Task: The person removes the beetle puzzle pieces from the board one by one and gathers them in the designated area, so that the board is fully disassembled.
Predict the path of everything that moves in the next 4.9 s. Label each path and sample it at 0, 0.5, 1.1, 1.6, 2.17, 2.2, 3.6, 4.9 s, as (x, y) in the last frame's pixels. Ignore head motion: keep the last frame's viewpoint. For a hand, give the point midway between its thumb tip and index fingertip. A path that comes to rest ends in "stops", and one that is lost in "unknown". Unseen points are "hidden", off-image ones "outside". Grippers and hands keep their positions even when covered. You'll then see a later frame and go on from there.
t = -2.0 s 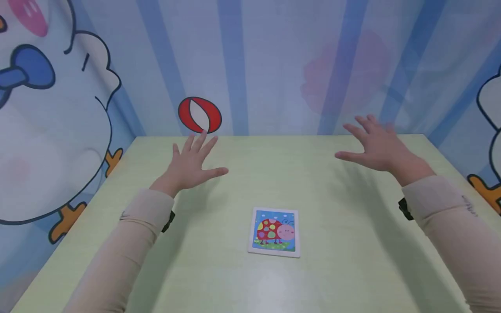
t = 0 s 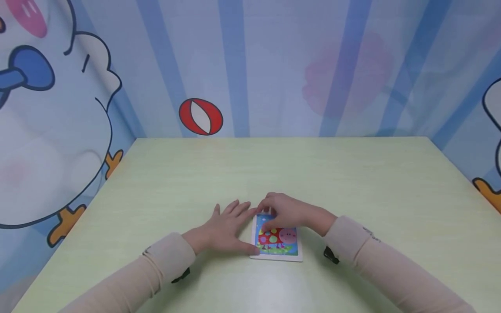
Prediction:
blue corner puzzle piece with yellow tab: (265, 221) (264, 221) (263, 221) (263, 222) (263, 221) (263, 221) (268, 214) (317, 189)
right hand: (258, 217) (257, 218) (257, 218) (256, 219) (257, 218) (257, 218) (265, 207) (310, 183)

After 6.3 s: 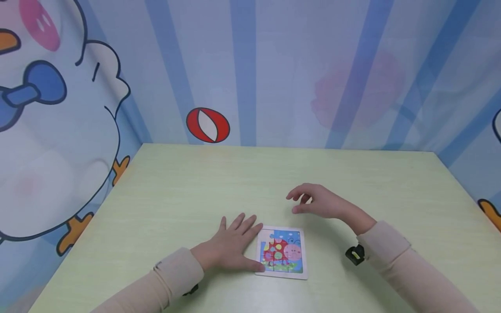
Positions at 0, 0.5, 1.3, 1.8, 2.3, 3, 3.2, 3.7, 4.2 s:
right hand: (287, 201) (275, 219) (272, 233) stops

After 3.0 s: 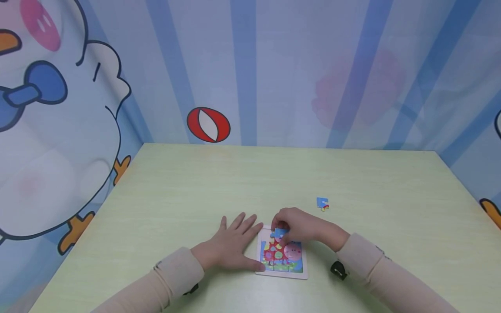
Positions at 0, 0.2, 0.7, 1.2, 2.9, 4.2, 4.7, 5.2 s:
blue and red edge puzzle piece: (279, 235) (279, 234) (279, 234) (280, 234) (335, 206) (343, 203) stops
right hand: (273, 232) (273, 232) (273, 232) (273, 230) (327, 199) (334, 196) (333, 197) (331, 192)

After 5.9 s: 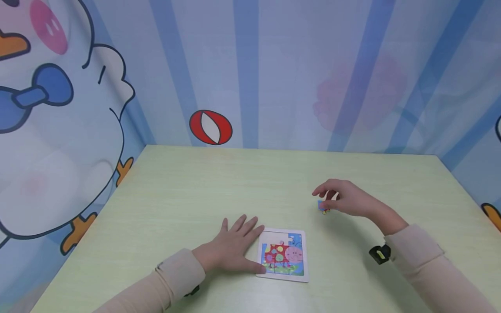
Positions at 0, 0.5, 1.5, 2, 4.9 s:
blue corner puzzle piece with pink tab: (295, 240) (295, 240) (295, 240) (296, 240) (328, 216)
right hand: (311, 198) (297, 215) (286, 238) (287, 241) (318, 205)

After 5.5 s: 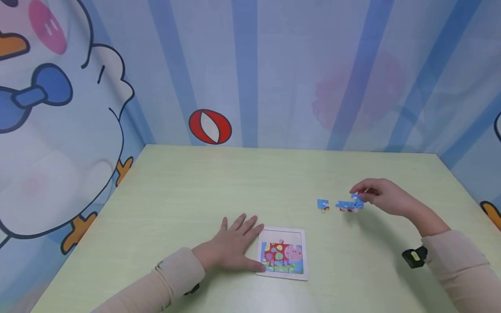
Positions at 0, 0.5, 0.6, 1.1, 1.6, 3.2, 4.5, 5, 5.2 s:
blue corner puzzle piece with pink tab: (358, 201) (371, 202) (371, 203) (367, 207) (367, 208) hidden (366, 209) stops
right hand: (346, 192) (358, 193) (359, 193) (357, 198) (355, 199) (316, 207) (268, 235) (265, 240) (266, 241)

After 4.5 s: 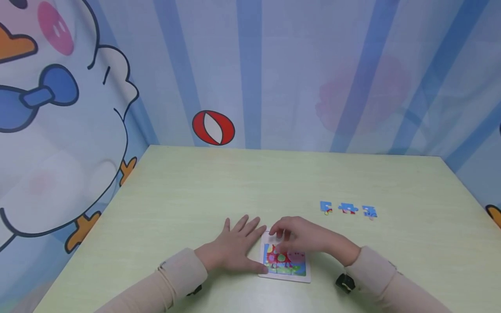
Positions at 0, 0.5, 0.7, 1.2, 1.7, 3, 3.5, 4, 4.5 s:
spotted beetle shell puzzle piece: (271, 250) (271, 249) (271, 250) (271, 249) (271, 249) (279, 243) (301, 232) (318, 229) (324, 228)
right hand: (270, 236) (268, 241) (268, 243) (269, 245) (269, 244) (276, 232) (297, 221) (311, 219) (316, 218)

